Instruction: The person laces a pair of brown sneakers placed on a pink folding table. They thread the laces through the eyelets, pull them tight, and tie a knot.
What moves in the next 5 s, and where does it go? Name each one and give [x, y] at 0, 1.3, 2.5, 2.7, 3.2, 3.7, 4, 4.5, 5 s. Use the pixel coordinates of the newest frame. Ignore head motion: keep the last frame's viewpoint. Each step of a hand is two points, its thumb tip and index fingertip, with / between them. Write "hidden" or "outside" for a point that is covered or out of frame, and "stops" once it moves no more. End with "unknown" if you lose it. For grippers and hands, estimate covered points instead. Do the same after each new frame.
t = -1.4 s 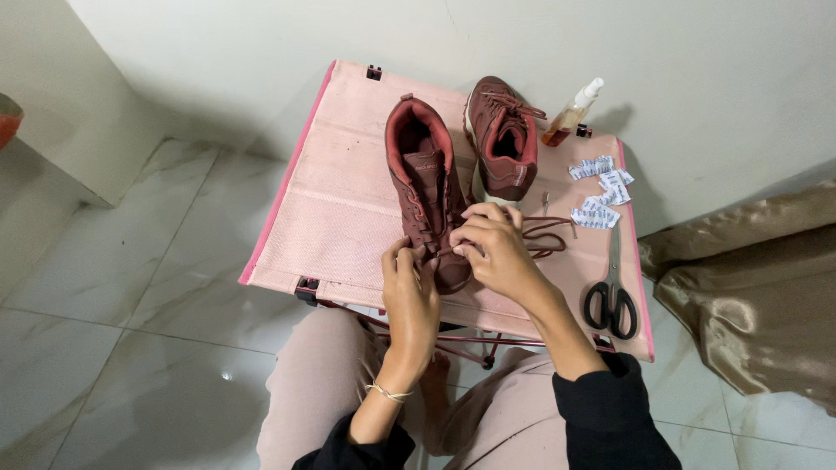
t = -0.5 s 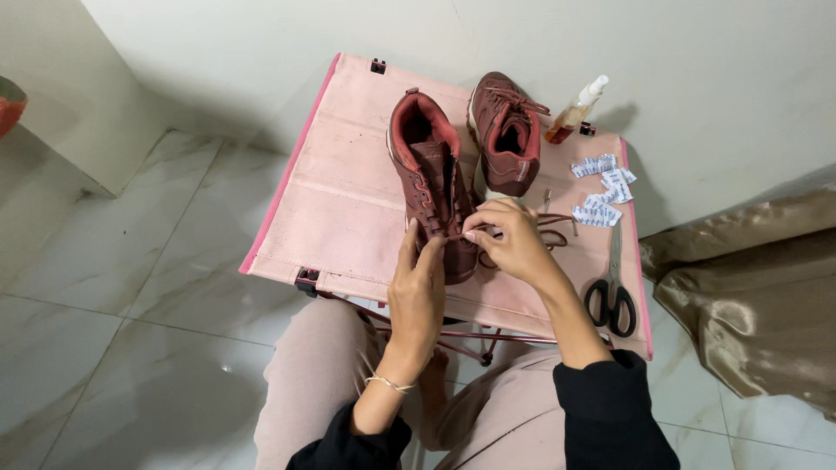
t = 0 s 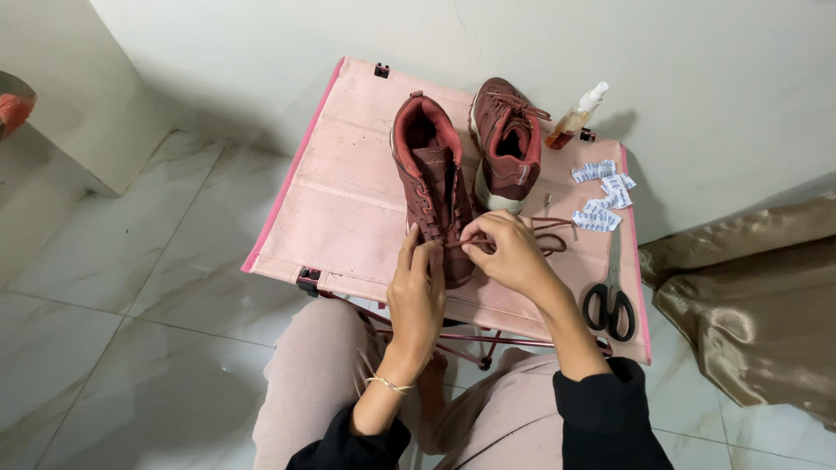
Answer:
maroon-brown shoelace: [536, 236] [538, 234] [514, 242] [511, 241] [529, 239] [527, 242] stops
left hand: [435, 260]/[440, 247] [447, 239]/[453, 259] [451, 245]/[460, 268] [445, 241]/[459, 268] [441, 238]/[449, 261] [439, 234]/[449, 260] [443, 237]/[441, 267] [430, 229]/[438, 257] [428, 229]/[433, 264]
right hand: [466, 249]/[465, 242] [464, 239]/[469, 255] [470, 249]/[470, 259] [469, 240]/[465, 252] [450, 241]/[449, 258] [453, 237]/[448, 255] [447, 250]/[445, 255] [449, 248]/[445, 262] [456, 248]/[441, 248]

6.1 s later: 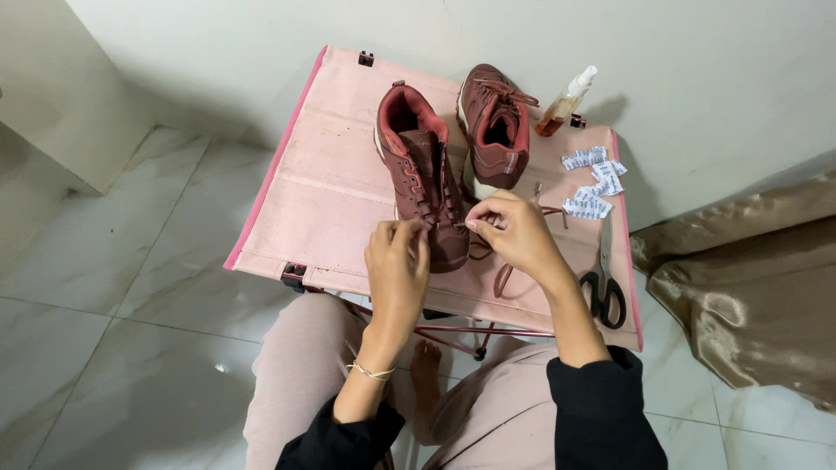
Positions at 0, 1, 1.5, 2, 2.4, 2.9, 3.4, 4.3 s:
maroon-brown shoelace: [494, 243] [489, 248] [485, 247] [512, 239] [512, 238] [515, 239] [474, 232] [462, 237]
left hand: [421, 234]/[422, 231] [425, 235]/[426, 231] [426, 243]/[424, 236] [430, 238]/[422, 238] [426, 237]/[415, 240] [432, 241]/[417, 242] [395, 227]/[412, 218] [425, 246]/[420, 256]
right hand: [470, 224]/[466, 216] [459, 230]/[456, 222] [456, 235]/[449, 212] [449, 232]/[440, 212] [446, 244]/[440, 230] [443, 244]/[438, 232] [447, 237]/[446, 225] [443, 245]/[442, 228]

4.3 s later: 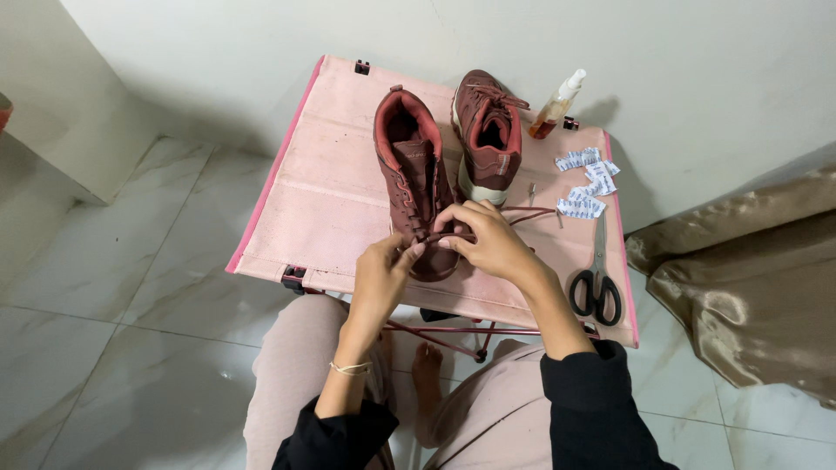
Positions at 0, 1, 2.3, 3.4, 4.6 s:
left hand: [421, 246]/[417, 256] [410, 251]/[393, 243] [386, 220]/[402, 229] [398, 230]/[406, 238] [412, 247]/[410, 254]
right hand: [438, 244]/[437, 229] [456, 252]/[450, 235] [476, 233]/[473, 227] [484, 223]/[474, 212] [453, 248]/[454, 243]

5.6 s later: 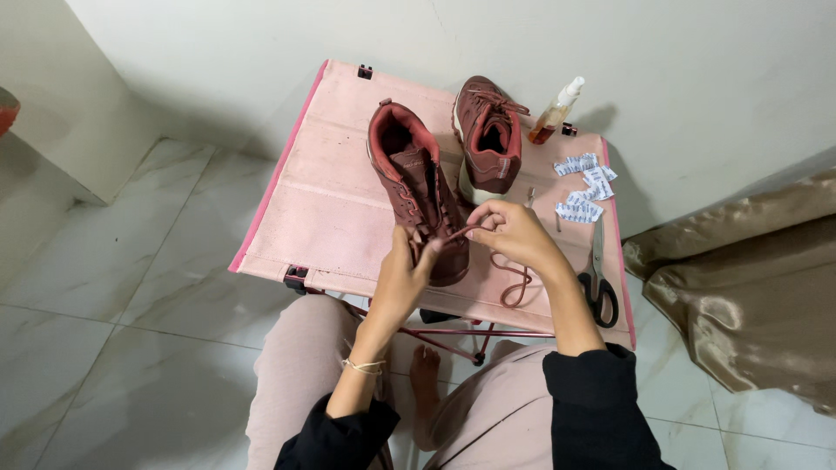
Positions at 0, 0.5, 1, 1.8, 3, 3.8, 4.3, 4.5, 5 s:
unlaced maroon-brown sneaker: [418, 191] [418, 191] [418, 191] [418, 191] [413, 190] [436, 177] [435, 174] stops
maroon-brown shoelace: [468, 231] [461, 233] [464, 226] [423, 236] [389, 242] [386, 240] [356, 245] stops
left hand: [438, 243]/[422, 245] [425, 241]/[427, 244] [405, 229]/[411, 238] [392, 223]/[400, 230] [375, 215]/[376, 219] [373, 223]/[372, 219] [456, 262]/[432, 238] [446, 260]/[439, 248] [431, 240]/[426, 254]
right hand: [472, 238]/[468, 223] [466, 242]/[464, 230] [478, 220]/[471, 207] [456, 223]/[443, 205] [429, 234]/[475, 205] [470, 230]/[504, 190] [456, 232]/[493, 187] stops

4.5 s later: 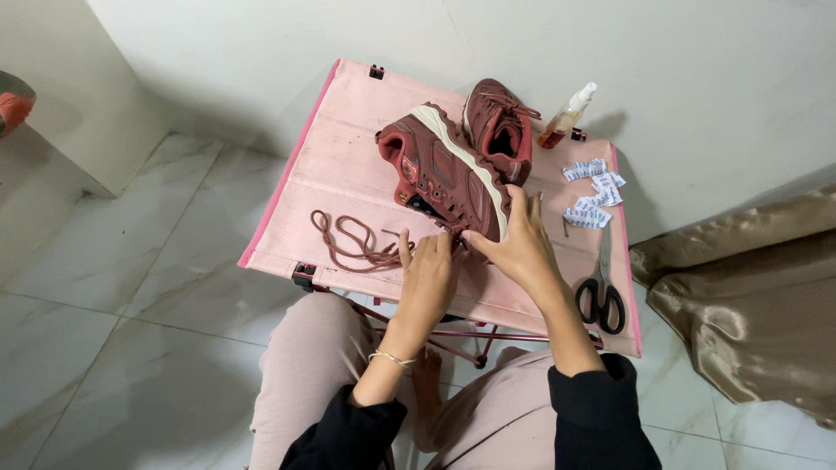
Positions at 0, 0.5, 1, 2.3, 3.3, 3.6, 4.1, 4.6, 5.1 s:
maroon-brown shoelace: [371, 245] [372, 245] [366, 243] [361, 232] [396, 232] [397, 238] [410, 235] [409, 258] [417, 255]
left hand: [454, 261]/[448, 249] [441, 241]/[436, 254] [419, 229]/[422, 234] [385, 221]/[406, 226] [409, 224]/[422, 240] [386, 223]/[401, 237] [408, 227]/[423, 236] [378, 220]/[397, 232] [402, 233]/[417, 246]
right hand: [468, 235]/[504, 188] [471, 237]/[507, 194] [457, 229]/[443, 214] [434, 245]/[427, 250] [413, 253]/[414, 254] [430, 262]/[436, 270] [418, 251]/[424, 256] [438, 286]/[444, 294] [419, 260]/[421, 266]

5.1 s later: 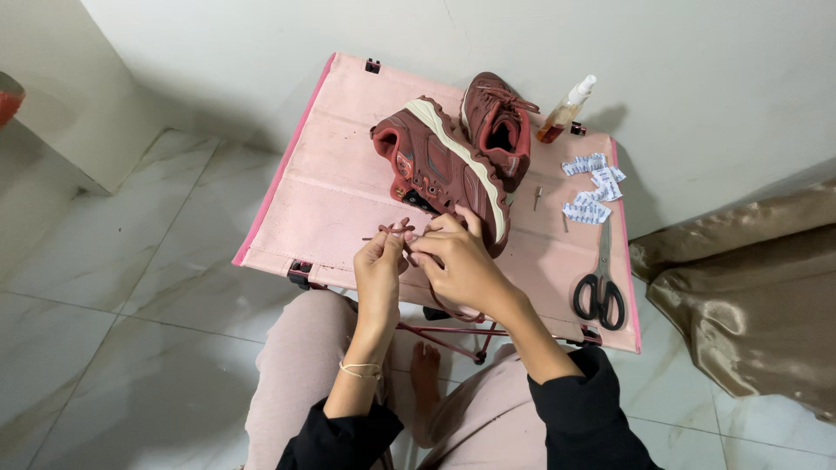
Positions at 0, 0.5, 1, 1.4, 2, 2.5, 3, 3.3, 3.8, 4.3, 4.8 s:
left hand: [398, 230]/[413, 242] [392, 226]/[406, 231] [399, 227]/[410, 234] [395, 226]/[406, 221] [356, 208]/[378, 203] [346, 209]/[331, 199] [346, 205]/[339, 191] [396, 235]/[402, 248] [430, 258]/[439, 264] [421, 278]/[416, 273] [439, 234]/[446, 265]
right hand: [416, 256]/[417, 262] [428, 268]/[433, 278] [428, 269]/[433, 277] [431, 269]/[437, 278] [435, 269]/[441, 279] [437, 269]/[443, 277] [437, 260]/[441, 269] [437, 244]/[432, 247] [438, 221]/[435, 220] [460, 183]/[446, 185] [467, 201]/[454, 195]

